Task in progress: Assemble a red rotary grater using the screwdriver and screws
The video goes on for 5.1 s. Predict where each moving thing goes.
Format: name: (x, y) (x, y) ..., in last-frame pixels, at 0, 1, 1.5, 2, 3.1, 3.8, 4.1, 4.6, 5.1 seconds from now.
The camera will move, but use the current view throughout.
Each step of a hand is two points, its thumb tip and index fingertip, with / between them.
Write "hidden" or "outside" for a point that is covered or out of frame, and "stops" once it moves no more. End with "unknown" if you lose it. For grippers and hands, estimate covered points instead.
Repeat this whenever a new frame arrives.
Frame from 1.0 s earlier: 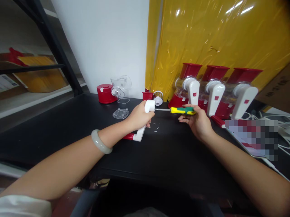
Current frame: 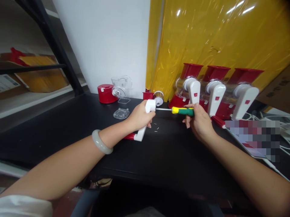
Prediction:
right hand: (196, 103)/(186, 107) (190, 107)/(186, 106) (190, 106)/(186, 107) (194, 103)/(185, 109) (190, 107)/(187, 108) (192, 108)/(186, 107) (190, 110)/(186, 106) (190, 106)/(188, 105) (194, 103)/(185, 107)

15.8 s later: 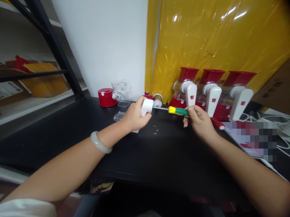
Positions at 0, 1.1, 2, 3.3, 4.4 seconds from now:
right hand: (187, 108)/(185, 112) (183, 112)/(183, 106) (185, 110)/(182, 109) (183, 113)/(183, 110) (184, 110)/(181, 112)

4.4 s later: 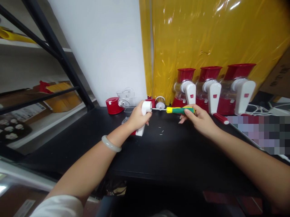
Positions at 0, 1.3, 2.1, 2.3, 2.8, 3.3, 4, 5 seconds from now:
left hand: (151, 114)/(149, 109) (150, 116)/(151, 108) (153, 116)/(151, 112) (153, 117)/(150, 113) (152, 118)/(151, 113) (151, 117)/(150, 111) (150, 116)/(151, 109) (151, 118)/(150, 115)
right hand: (184, 109)/(183, 111) (185, 108)/(185, 120) (184, 113)/(189, 106) (182, 114)/(184, 109) (181, 113)/(183, 110) (181, 113)/(183, 113) (183, 108)/(184, 119) (180, 116)/(182, 110)

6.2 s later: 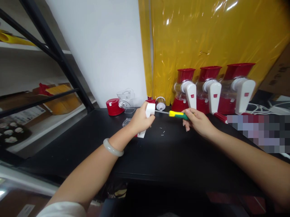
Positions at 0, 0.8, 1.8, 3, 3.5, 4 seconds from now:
white crank handle with red grip: (145, 121) (147, 127) (145, 125) (144, 124) (144, 123) (144, 121)
right hand: (184, 109)/(183, 115) (183, 113)/(186, 108) (181, 113)/(182, 112) (183, 114)/(183, 110) (183, 114)/(183, 112) (183, 112)/(183, 114)

